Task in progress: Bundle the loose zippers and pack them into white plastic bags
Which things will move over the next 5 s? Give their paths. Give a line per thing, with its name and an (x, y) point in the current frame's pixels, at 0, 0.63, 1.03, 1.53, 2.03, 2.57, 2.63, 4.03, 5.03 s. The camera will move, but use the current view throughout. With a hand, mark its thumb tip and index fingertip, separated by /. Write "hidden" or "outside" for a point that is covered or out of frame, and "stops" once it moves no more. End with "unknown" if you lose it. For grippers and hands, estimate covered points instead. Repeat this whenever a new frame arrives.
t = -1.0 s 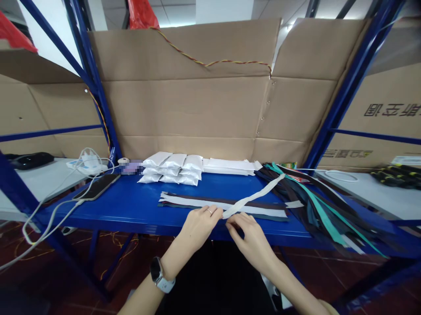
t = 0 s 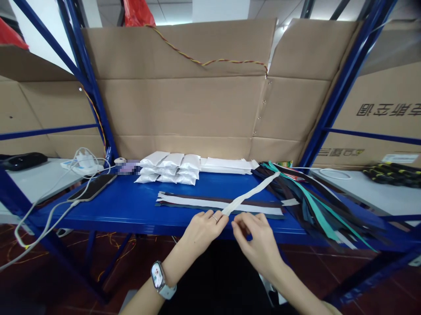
white zipper: (247, 195) (244, 197) (245, 197) (233, 199) (209, 187) (213, 204) (218, 205) (237, 194) (220, 203)
left hand: (220, 222)/(223, 222) (225, 217)/(224, 221) (225, 217)/(228, 221) (192, 194)/(193, 197) (139, 175)/(138, 178) (210, 199)/(208, 206) (220, 207)/(218, 213) (178, 195)/(177, 198) (201, 205)/(208, 198)
right hand: (234, 224)/(233, 232) (226, 222)/(225, 231) (232, 221)/(234, 236) (259, 205)/(260, 216) (280, 196)/(280, 204) (249, 200)/(249, 222) (245, 203)/(245, 226) (301, 192)/(315, 208) (240, 212)/(232, 192)

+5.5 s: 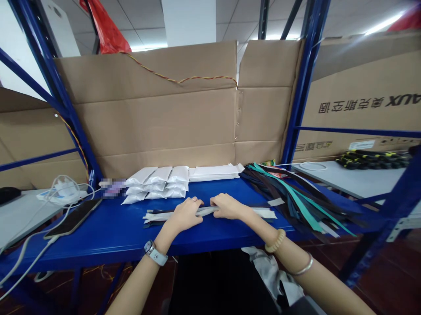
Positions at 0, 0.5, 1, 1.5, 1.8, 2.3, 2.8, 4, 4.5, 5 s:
bundle of grey, white and dark zippers: (208, 211) (205, 190) (204, 178) (211, 181) (217, 171) (231, 167) (229, 220) (233, 249) (230, 258) (224, 223)
white plastic bag: (214, 171) (214, 171) (214, 171) (214, 171) (214, 171) (212, 167) (189, 195) (171, 201) (191, 201) (157, 203)
left hand: (200, 217)/(205, 206) (202, 197)/(203, 192) (205, 170)/(209, 166) (203, 175)/(206, 167) (204, 173)/(201, 170) (198, 188)/(198, 186) (203, 205)/(188, 189) (169, 206)/(170, 196) (188, 207)/(205, 206) (191, 217)/(188, 198)
right hand: (217, 212)/(213, 209) (214, 195)/(209, 189) (201, 176)/(197, 173) (205, 192)/(205, 190) (216, 176)/(215, 174) (233, 170)/(232, 169) (226, 223)/(217, 217) (216, 260)/(219, 257) (212, 265)/(216, 256) (206, 233)/(209, 224)

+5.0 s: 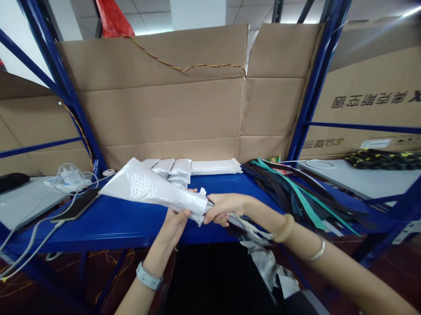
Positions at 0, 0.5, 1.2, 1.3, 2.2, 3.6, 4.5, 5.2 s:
bundle of grey, white and dark zippers: (225, 215) (211, 202) (198, 190) (197, 191) (218, 202) hidden hidden hidden
white plastic bag: (155, 190) (153, 195) (147, 197) (149, 195) (175, 195) (198, 197) (205, 193) (205, 194)
left hand: (191, 208)/(189, 190) (186, 196)/(182, 188) (177, 191)/(170, 185) (180, 191)/(173, 185) (201, 194)/(201, 191) (221, 196)/(216, 190) (229, 201)/(224, 192) (226, 200)/(222, 193)

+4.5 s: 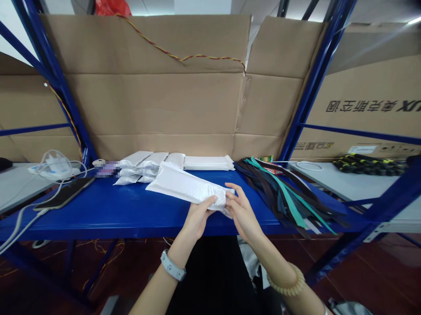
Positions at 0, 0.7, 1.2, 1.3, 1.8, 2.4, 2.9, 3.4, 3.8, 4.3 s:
white plastic bag: (191, 188) (190, 189) (190, 189) (190, 189) (191, 188) (191, 190) (193, 188) (184, 175) (171, 171) (154, 124)
left hand: (216, 197)/(213, 187) (213, 195)/(210, 189) (215, 196)/(208, 185) (215, 196)/(208, 185) (216, 195)/(211, 186) (214, 194)/(210, 187) (218, 197)/(215, 189) (207, 194)/(205, 183) (191, 192)/(178, 174) (165, 154)/(156, 136)
right hand: (225, 201)/(227, 185) (228, 196)/(227, 199) (230, 194)/(230, 198) (230, 194)/(230, 198) (230, 193)/(230, 197) (232, 195)/(227, 191) (231, 196)/(228, 183) (211, 189)/(215, 188) (195, 183)/(194, 176) (179, 134)/(183, 98)

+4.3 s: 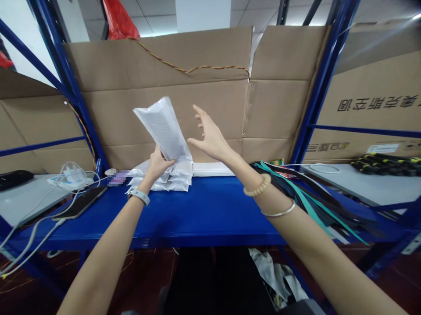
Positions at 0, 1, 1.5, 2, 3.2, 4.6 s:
white plastic bag: (165, 133) (179, 165) (179, 164) (183, 162) stops
bunch of teal and dark zippers: (299, 191) (299, 191) (299, 191) (302, 188) (281, 164) (249, 226)
left hand: (176, 161)/(167, 144) (179, 177)/(182, 167) (177, 178)/(179, 166) (175, 174)/(175, 165) (184, 173)/(183, 163) (231, 181)/(232, 181)
right hand: (190, 141)/(195, 107) (187, 172)/(181, 166) (232, 172)/(231, 159) (268, 178)/(277, 174) (274, 137)/(272, 141) (233, 216)/(229, 214)

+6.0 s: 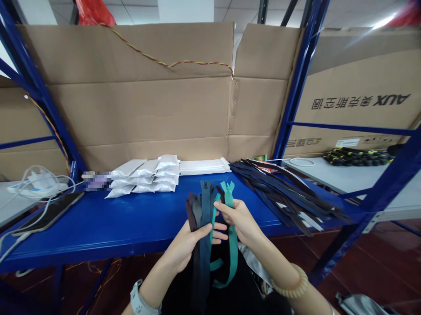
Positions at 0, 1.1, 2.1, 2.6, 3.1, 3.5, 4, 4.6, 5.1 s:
bunch of teal and dark zippers: (216, 234) (219, 234) (219, 234) (218, 234) (223, 235) (225, 237) (225, 233) (225, 248) (345, 163)
left hand: (214, 223)/(216, 213) (225, 232)/(225, 224) (221, 227)/(225, 229) (213, 219)/(215, 210) (222, 227)/(227, 225) (224, 230)/(230, 230) (216, 219)/(226, 222) (228, 237)/(230, 253) outside
right hand: (217, 202)/(222, 210) (227, 192)/(230, 200) (219, 205)/(227, 213) (224, 199)/(227, 203) (222, 201)/(225, 208) (216, 211)/(221, 213) (230, 197)/(228, 201) (217, 223)/(222, 222) (302, 97)/(310, 98)

